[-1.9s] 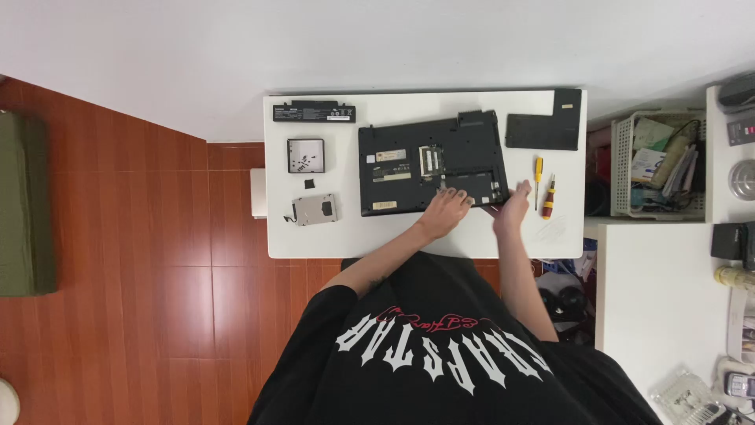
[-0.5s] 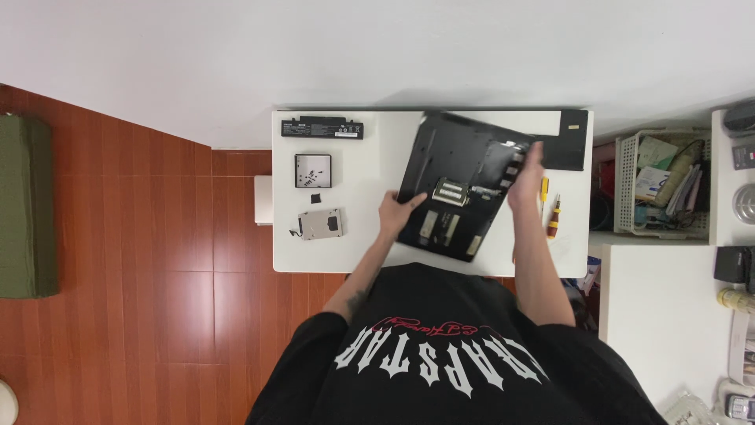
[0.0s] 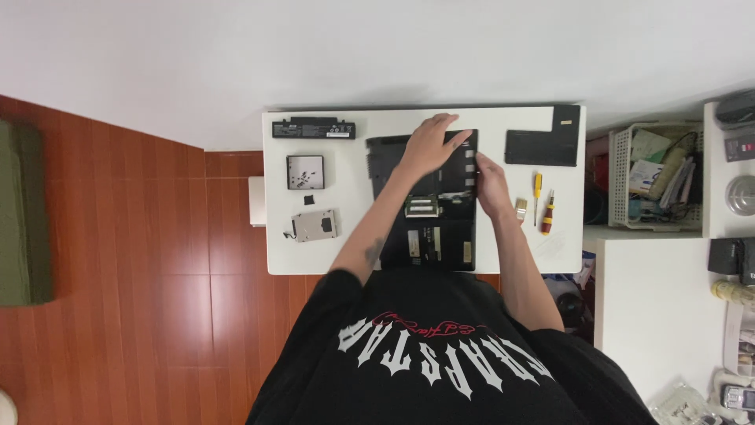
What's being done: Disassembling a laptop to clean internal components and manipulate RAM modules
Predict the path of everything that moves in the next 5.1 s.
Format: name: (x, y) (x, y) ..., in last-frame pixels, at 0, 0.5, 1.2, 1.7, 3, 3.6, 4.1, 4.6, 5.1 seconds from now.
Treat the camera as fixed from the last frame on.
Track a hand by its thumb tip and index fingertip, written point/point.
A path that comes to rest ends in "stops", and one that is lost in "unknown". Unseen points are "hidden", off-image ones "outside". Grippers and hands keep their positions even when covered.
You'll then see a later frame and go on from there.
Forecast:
left hand: (470, 132)/(457, 117) (474, 142)/(470, 139) (473, 144)/(470, 139) (481, 150)/(477, 145) (467, 157)/(453, 138) (459, 124)/(455, 157) (469, 133)/(455, 162) (451, 137)/(431, 167) (437, 134)/(420, 150)
right hand: (477, 151)/(466, 148) (472, 165)/(457, 169) (475, 158)/(461, 163) (479, 163)/(463, 165) (471, 179)/(455, 192) (507, 120)/(474, 153) (514, 125)/(477, 155) (493, 169)/(472, 191) (461, 199)/(456, 201)

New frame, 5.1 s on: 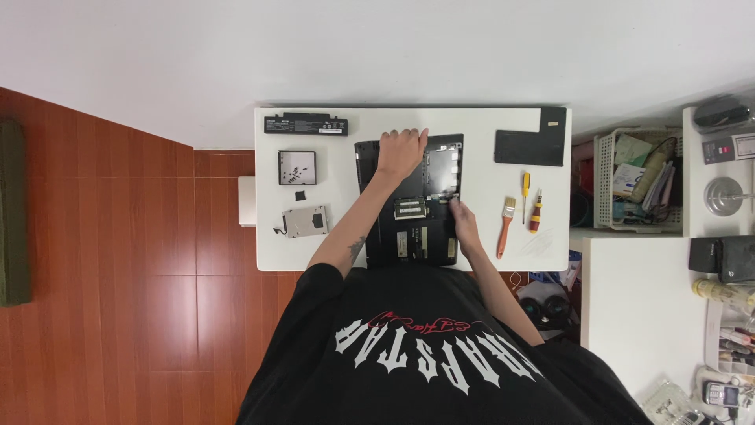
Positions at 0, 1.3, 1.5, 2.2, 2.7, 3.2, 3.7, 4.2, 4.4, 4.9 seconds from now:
black laptop: (410, 199) (407, 185) (405, 186) (418, 183) stops
left hand: (428, 133)/(411, 149) (363, 211)/(342, 213) (356, 198)/(335, 192) (383, 182)/(349, 168) (390, 223)/(356, 181) (398, 228)/(351, 198) (401, 225)/(352, 193) (406, 228)/(358, 194) (398, 226)/(351, 195) (384, 231)/(351, 206)
right hand: (451, 199)/(447, 201) (414, 222)/(415, 228) (418, 245)/(417, 250) (478, 224)/(487, 219) (478, 225)/(486, 219) (469, 229)/(485, 220) (453, 230)/(484, 220) (445, 227)/(484, 218) (444, 227)/(483, 219) (455, 232)/(483, 222)

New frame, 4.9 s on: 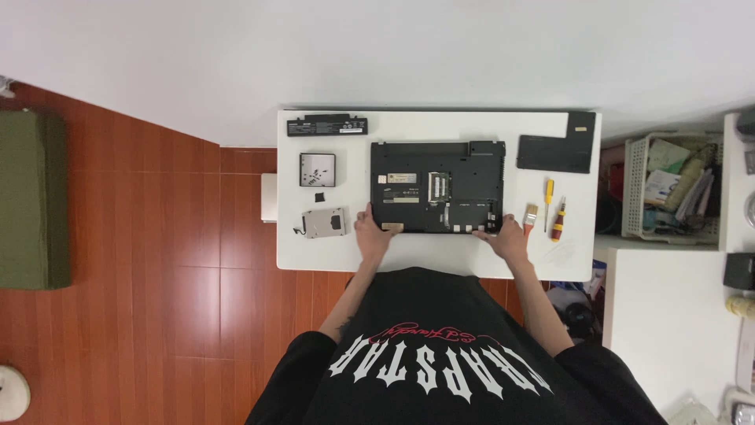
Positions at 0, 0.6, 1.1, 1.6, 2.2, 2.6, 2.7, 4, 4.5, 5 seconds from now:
paintbrush with orange handle: (527, 228) (527, 228) (527, 228) (527, 228) (533, 219) (536, 225) (537, 227) (527, 138) (524, 145) (503, 144)
left hand: (401, 231)/(369, 206) (378, 216)/(369, 210) (376, 208)/(368, 204) (397, 269)/(393, 271) (345, 273)/(345, 270) (292, 264)/(304, 264) (287, 264)/(303, 265) stops
right hand: (473, 235)/(503, 225) (506, 222)/(508, 221) (501, 217)/(505, 216) (528, 240)/(540, 242) (515, 242)/(518, 232) (508, 249)/(507, 243) (505, 251)/(504, 249) (531, 140)/(532, 141) (537, 142)/(530, 147) (505, 150)/(502, 151)

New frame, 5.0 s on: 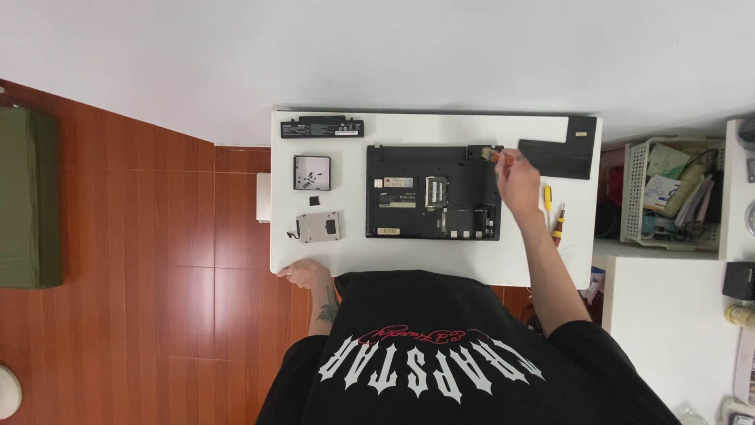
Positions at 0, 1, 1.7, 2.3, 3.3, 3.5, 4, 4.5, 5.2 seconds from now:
paintbrush with orange handle: (500, 157) (473, 152) (433, 150) (415, 148) (430, 147) (446, 146) (450, 146) (454, 147) (460, 148)
right hand: (503, 158)/(500, 159) (475, 149)/(472, 153) (439, 137)/(445, 146) (414, 141)/(419, 150) (429, 143)/(436, 148) (446, 139)/(453, 137) (466, 126)/(467, 137) (459, 133)/(455, 145) (465, 139)/(462, 155)

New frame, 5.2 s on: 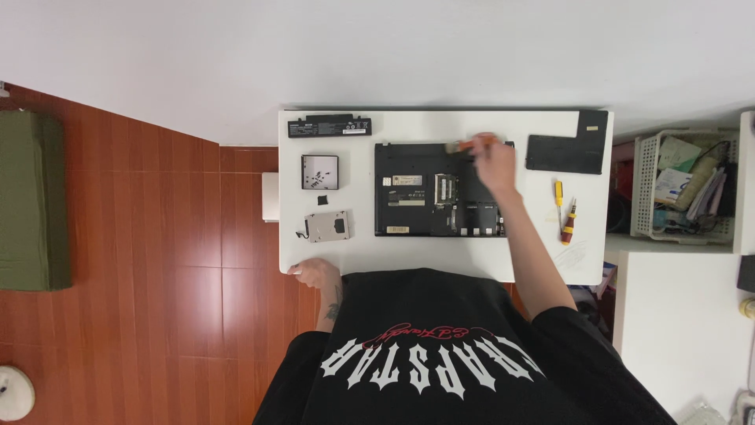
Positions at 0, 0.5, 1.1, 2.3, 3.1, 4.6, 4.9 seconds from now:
paintbrush with orange handle: (471, 144) (506, 162) (543, 164) (551, 166) (544, 176) (525, 169) (492, 177)
right hand: (476, 135)/(473, 152) (504, 162)/(503, 164) (558, 159)/(549, 159) (569, 159)/(558, 161) (562, 167)/(551, 172) (530, 164)/(525, 170) (504, 171)/(499, 173)

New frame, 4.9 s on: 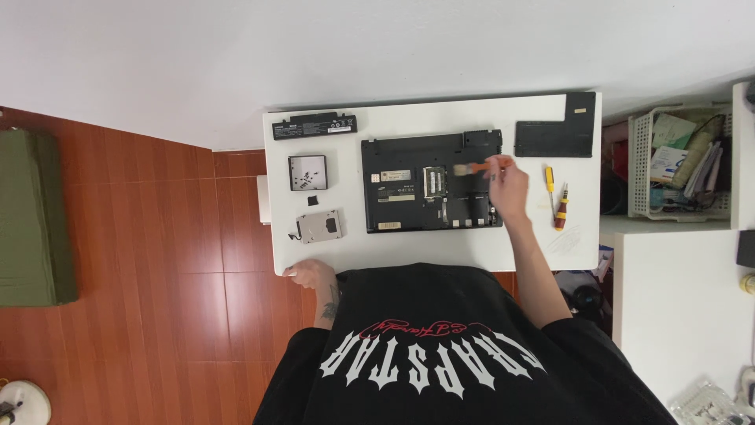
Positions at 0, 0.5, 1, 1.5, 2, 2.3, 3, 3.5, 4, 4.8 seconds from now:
paintbrush with orange handle: (480, 166) (490, 179) (507, 182) (526, 182) (498, 174) (508, 149) (477, 197) (527, 202) (516, 206) (509, 212)
right hand: (491, 159)/(486, 162) (504, 171)/(499, 175) (519, 177)/(517, 179) (522, 178)/(521, 185) (497, 168)/(494, 174) (515, 144)/(509, 151) (480, 197)/(479, 198) (527, 200)/(523, 200) (526, 208)/(521, 208) (511, 217)/(510, 215)

